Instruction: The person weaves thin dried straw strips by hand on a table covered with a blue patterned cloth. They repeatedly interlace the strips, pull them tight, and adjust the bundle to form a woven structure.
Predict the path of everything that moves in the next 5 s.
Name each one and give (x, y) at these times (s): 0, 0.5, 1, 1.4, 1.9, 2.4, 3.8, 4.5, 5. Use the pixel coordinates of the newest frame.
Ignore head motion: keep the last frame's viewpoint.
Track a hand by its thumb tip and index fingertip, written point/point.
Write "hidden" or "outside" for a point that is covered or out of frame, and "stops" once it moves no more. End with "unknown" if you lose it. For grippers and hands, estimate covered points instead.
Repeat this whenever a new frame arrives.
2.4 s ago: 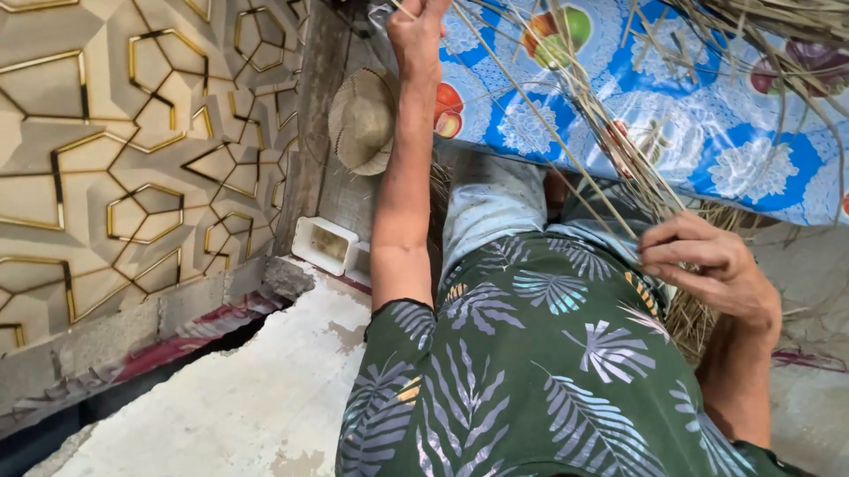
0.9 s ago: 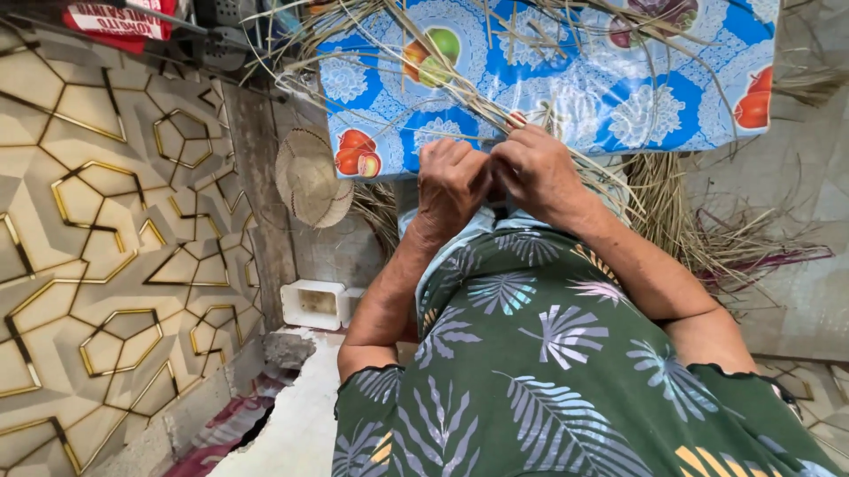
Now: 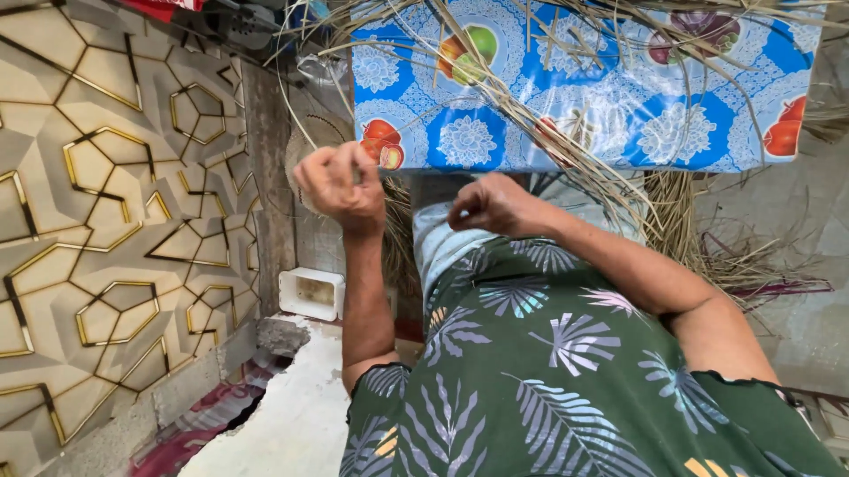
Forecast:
single dried straw strip: (305, 133) (309, 127) (337, 132) (395, 176) (450, 161) (381, 166) (447, 136) (449, 152) (449, 147)
left hand: (353, 149)/(352, 150) (343, 162)/(344, 156) (460, 176)/(451, 167) (505, 185)/(501, 181) (436, 159)/(438, 162) (171, 194)/(178, 195) (415, 117)/(417, 114) (500, 144)/(502, 140) (493, 131)/(492, 136)
right hand: (453, 232)/(450, 228) (606, 8)/(606, 8) (631, 112)/(631, 98) (506, 194)/(498, 191) (523, 156)/(517, 158) (595, 143)/(589, 157) (527, 181)/(529, 180) (512, 134)/(514, 134) (532, 125)/(537, 119)

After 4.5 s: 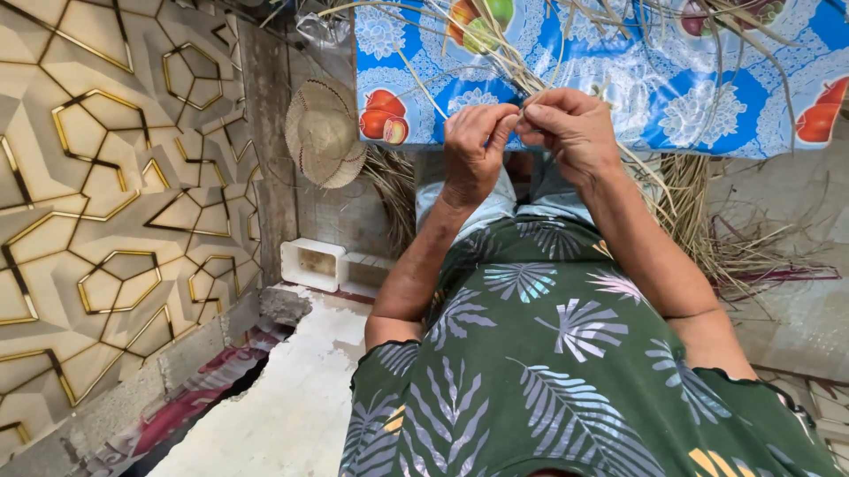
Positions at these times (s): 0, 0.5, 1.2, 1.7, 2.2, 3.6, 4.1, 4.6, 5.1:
single dried straw strip: (458, 126) (458, 119) (504, 84) (511, 77) (509, 67) (529, 72) (528, 72) (526, 74) (519, 74)
left hand: (514, 119)/(515, 114) (506, 104)/(505, 109) (508, 76)/(501, 68) (508, 72)/(506, 76) (507, 68)/(505, 68) (509, 70)/(510, 73) (512, 73)/(511, 72) (508, 69)/(508, 71) (509, 73)/(502, 81)
right hand: (527, 107)/(529, 107) (549, 98)/(555, 91) (528, 96)/(530, 87) (523, 75)/(520, 69) (513, 58)/(512, 63) (528, 85)/(522, 85) (523, 78)/(527, 90) (519, 90)/(518, 98) (499, 57)/(500, 61)

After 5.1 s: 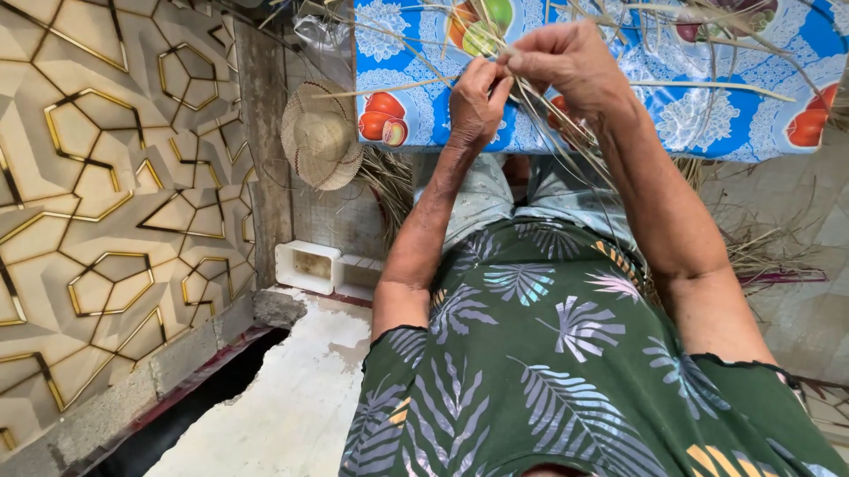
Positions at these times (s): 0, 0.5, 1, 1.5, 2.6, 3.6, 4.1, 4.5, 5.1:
single dried straw strip: (520, 77) (518, 74) (517, 63) (515, 56) (516, 66) (512, 55) (508, 58) (503, 54) hidden
right hand: (503, 59)/(504, 64) (517, 62)/(518, 65) (526, 63)/(522, 67) (513, 52)/(520, 60) (522, 74)/(533, 96) (510, 53)/(510, 56) (521, 61)/(519, 61) (502, 49)/(507, 51) (519, 80)/(513, 80)

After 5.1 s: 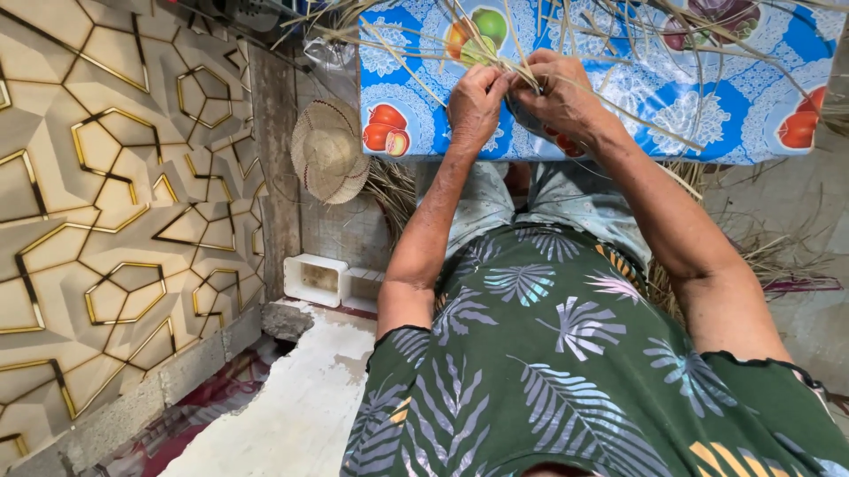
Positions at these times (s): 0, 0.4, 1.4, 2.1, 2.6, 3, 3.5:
bundle of partly woven straw strips: (513, 74) (514, 82) (508, 86) (509, 84) (507, 78) (516, 84) (518, 95)
left hand: (512, 73)/(507, 83) (511, 82)/(499, 96) (509, 88)/(504, 88) (514, 95)/(503, 87) (496, 84)/(495, 73) (512, 81)/(509, 80) (522, 78)/(499, 58)
right hand: (514, 89)/(508, 89) outside/(570, 90) (506, 38)/(498, 37) (515, 93)/(515, 87) (516, 88)/(515, 86) (517, 103)/(543, 57) (521, 113)/(536, 117)

